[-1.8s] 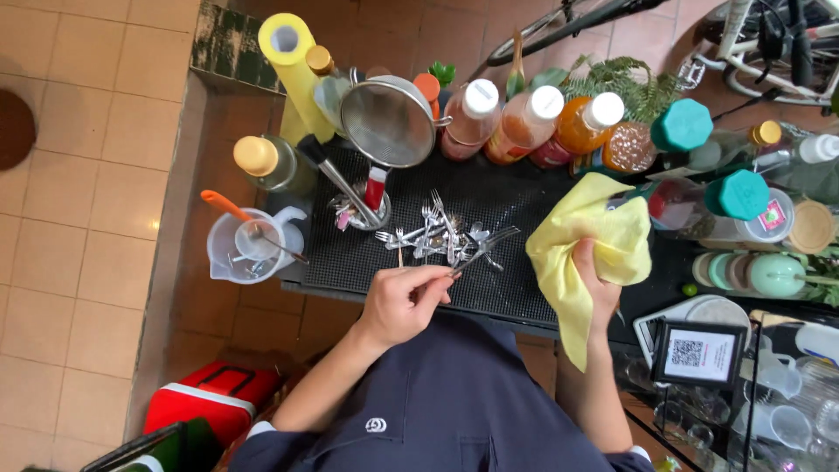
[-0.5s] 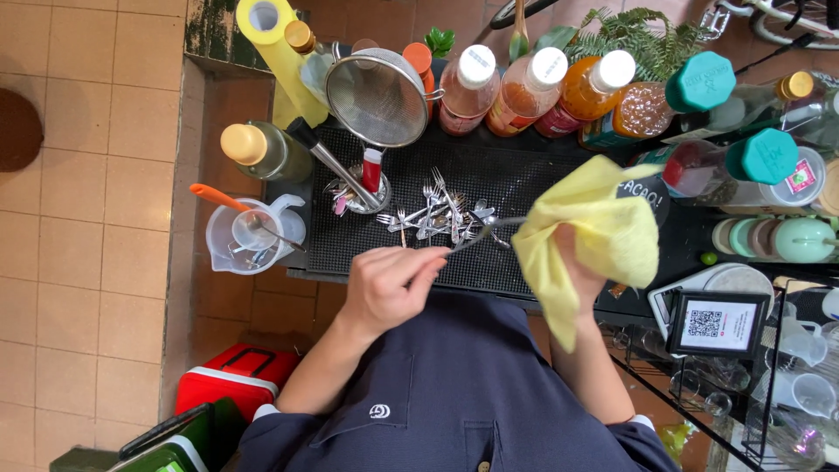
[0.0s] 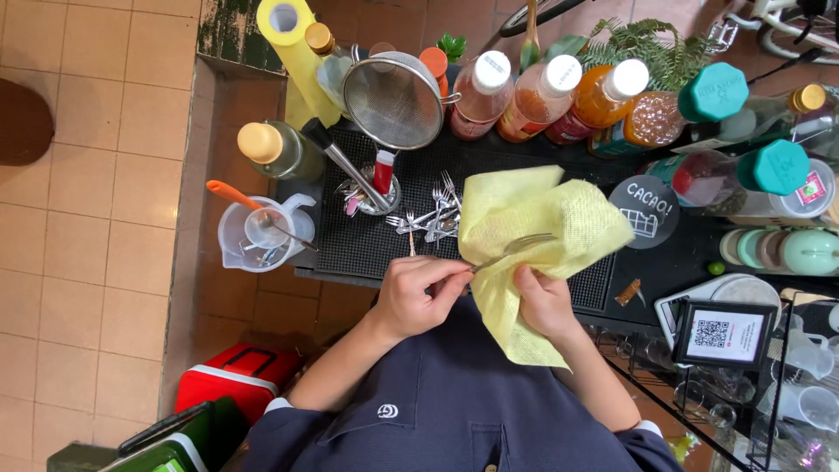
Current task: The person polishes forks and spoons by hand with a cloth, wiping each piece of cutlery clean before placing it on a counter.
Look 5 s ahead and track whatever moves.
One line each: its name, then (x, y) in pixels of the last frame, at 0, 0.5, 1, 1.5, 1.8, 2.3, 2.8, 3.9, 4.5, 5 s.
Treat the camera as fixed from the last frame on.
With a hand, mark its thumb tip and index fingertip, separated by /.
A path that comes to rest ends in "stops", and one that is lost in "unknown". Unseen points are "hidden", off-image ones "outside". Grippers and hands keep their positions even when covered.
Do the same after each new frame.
yellow cleaning cloth: (537, 243) (561, 243) (585, 223) (542, 255) (513, 266) (482, 260) (476, 257) (491, 269) (504, 259) (538, 259)
metal fork: (505, 253) (489, 259) (477, 231) (505, 270) (479, 268) (459, 258) (451, 260) (458, 264) (477, 269) (491, 272)
left hand: (469, 275)/(469, 268) (464, 270)/(465, 263) (447, 259)/(452, 252) (483, 290)/(485, 284) (458, 283)/(452, 272) (440, 255)/(433, 250) (443, 261)/(436, 242) (439, 262)/(437, 252) (464, 275)/(461, 269) (467, 274)/(463, 270)
right hand: (526, 267)/(516, 246) (534, 244)/(564, 211) (576, 232)/(578, 212) (508, 282)/(514, 249) (492, 291)/(492, 261) (467, 290)/(464, 281) (470, 287)/(465, 279) (471, 290)/(468, 258) (472, 282)/(471, 263) (505, 261)/(512, 238)

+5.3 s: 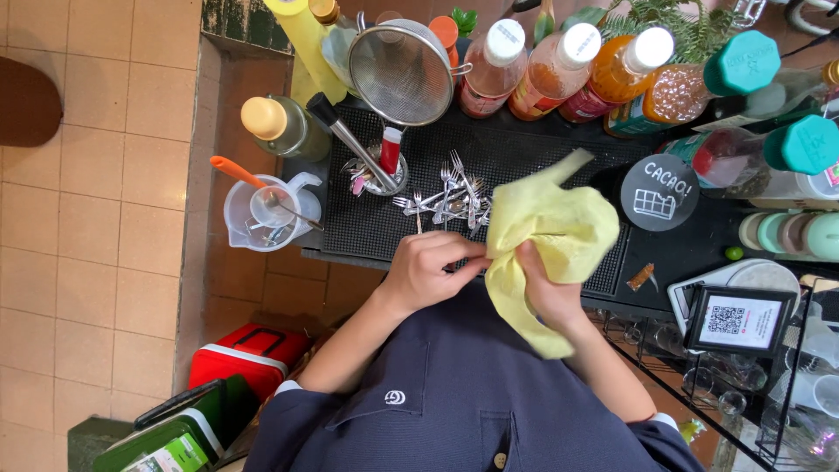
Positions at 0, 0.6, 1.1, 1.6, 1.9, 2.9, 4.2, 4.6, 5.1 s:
yellow cleaning cloth: (547, 236) (609, 252) (610, 223) (570, 244) (594, 227) (596, 238) (547, 252) (509, 251) (496, 242)
metal fork: (502, 258) (515, 250) (514, 225) (514, 254) (520, 248) (513, 249) (495, 246) (481, 239) (459, 229)
left hand: (486, 262)/(482, 252) (488, 256)/(482, 253) (474, 253)/(472, 250) (495, 265)/(492, 260) (496, 260)/(487, 259) (488, 253)/(486, 261) (474, 241)/(476, 240) (476, 229)/(475, 223) (450, 212)/(448, 209)
right hand: (522, 242)/(525, 221) (568, 243)/(582, 224) (579, 228)/(596, 207) (520, 254)/(516, 232) (560, 232)/(569, 213) (530, 248)/(563, 210) (505, 262)/(525, 227) (467, 275)/(478, 233) (469, 276)/(473, 246)

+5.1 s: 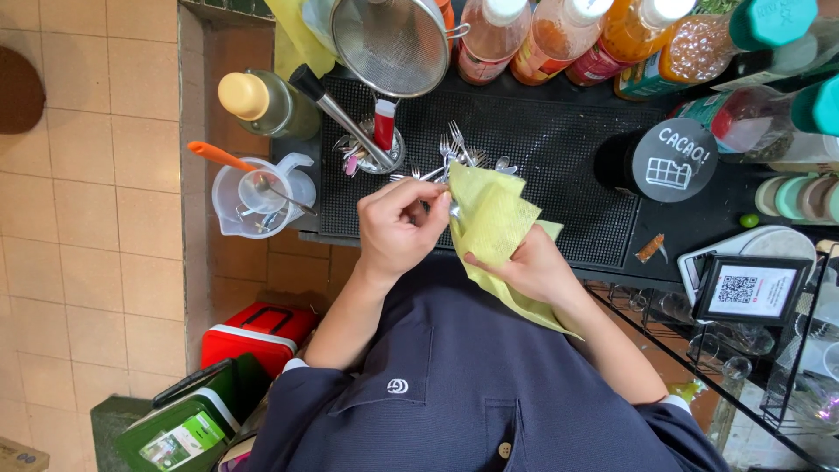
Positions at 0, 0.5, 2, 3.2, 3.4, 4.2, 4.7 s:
yellow cleaning cloth: (496, 223) (506, 221) (617, 176) (587, 180) (570, 184) (507, 232) (512, 228)
metal fork: (456, 211) (476, 211) (440, 180) hidden hidden hidden hidden
metal spoon: hidden hidden hidden hidden (352, 147) (459, 232) (454, 227)
left hand: (445, 194)/(443, 191) (466, 217)/(465, 211) (440, 202)/(430, 217) (343, 136)/(344, 127) (338, 134)/(341, 123) (453, 241)/(452, 234) (459, 238)/(451, 234)
right hand: (468, 260)/(472, 227) (472, 241)/(475, 215) (585, 180)/(592, 165) (571, 185)/(568, 173) (553, 191)/(544, 182) (560, 220)/(480, 211) (479, 252)/(471, 254)

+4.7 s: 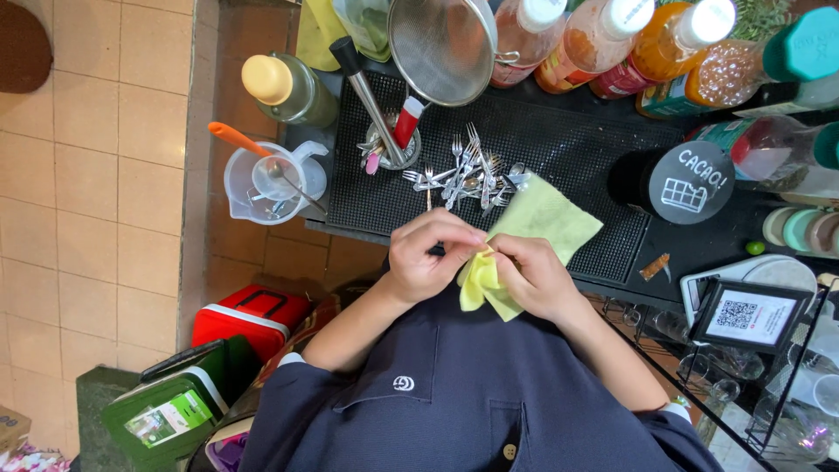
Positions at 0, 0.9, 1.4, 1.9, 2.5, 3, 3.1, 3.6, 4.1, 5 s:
yellow cleaning cloth: (531, 236) (510, 254) (507, 255) (505, 262) (536, 245) (499, 240) (483, 223) (537, 226) (548, 234) (622, 142)
metal spoon: (478, 231) (469, 222) (485, 232) (511, 222) (538, 211) (485, 198) (471, 184) (553, 187) (540, 181) (453, 143)
left hand: (482, 242)/(475, 238) (449, 207)/(453, 195) (477, 233)/(482, 220) (476, 239)/(481, 226) (472, 236)/(474, 223) (455, 242)/(452, 235) (452, 227)/(450, 215) (512, 246)/(506, 223) (509, 214)/(522, 192) (443, 170)/(458, 189)
right hand: (495, 257)/(487, 259) (509, 244)/(495, 226) (500, 249)/(493, 238) (496, 254)/(490, 243) (547, 230)/(533, 211) (520, 231)/(498, 209) (541, 237)/(509, 198) (474, 278)/(535, 216) (536, 232)/(544, 204) (609, 148)/(606, 136)

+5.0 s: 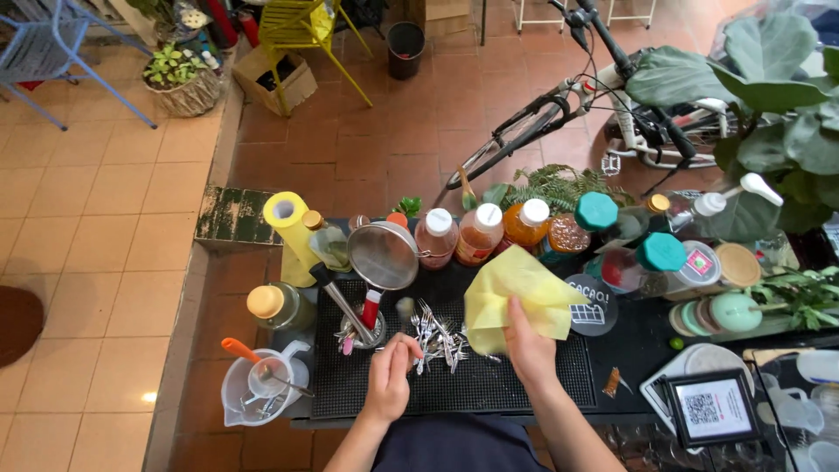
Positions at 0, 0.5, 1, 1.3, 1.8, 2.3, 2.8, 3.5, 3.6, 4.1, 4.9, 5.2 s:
yellow cleaning cloth: (518, 295) (453, 340) (488, 317) (471, 340) (486, 335) (481, 330) (490, 329) (528, 324) (524, 322) (480, 355) (476, 379) (485, 379)
metal spoon: (405, 323) (427, 333) (453, 347) (467, 341) (463, 345) (461, 324) (466, 347) (467, 352) (464, 354) (465, 335) (427, 366) (437, 369)
left hand: (402, 343)/(417, 355) (437, 355)/(439, 356) (435, 354)/(437, 358) (437, 355)/(439, 363) (436, 365)/(438, 370) (440, 354)/(451, 360) (446, 365)/(450, 365) (448, 374)/(435, 386) (449, 374)/(436, 387) (442, 381)/(430, 391) (388, 348)/(385, 348) (405, 359)/(403, 361)
right hand: (510, 301)/(508, 294) (465, 347)/(460, 323) (501, 335)/(484, 326) (480, 362)/(468, 345) (491, 340)/(482, 327) (477, 359)/(463, 349) (491, 332)/(480, 323) (516, 310)/(516, 302) (507, 316)/(509, 310) (459, 362)/(453, 360) (449, 385)/(442, 375) (456, 382)/(448, 375)

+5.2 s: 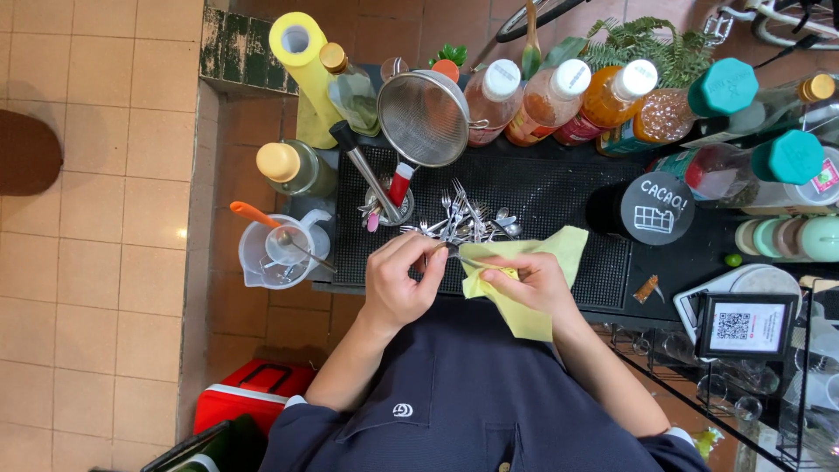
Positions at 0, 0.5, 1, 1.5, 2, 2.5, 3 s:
yellow cleaning cloth: (522, 275) (507, 259) (530, 256) (575, 245) (631, 215) (603, 235) (605, 242)
metal spoon: (472, 261) (486, 264) (518, 247) (504, 261) (515, 256) (518, 260) (510, 260)
left hand: (441, 248)/(438, 251) (476, 263)/(478, 253) (486, 266)/(479, 259) (489, 272)/(487, 265) stops
right hand: (488, 273)/(480, 265) (478, 280)/(470, 267) (508, 254)/(509, 234) (548, 242)/(570, 212) (627, 214)/(629, 202) (611, 261)/(597, 223) (582, 260)/(598, 222)

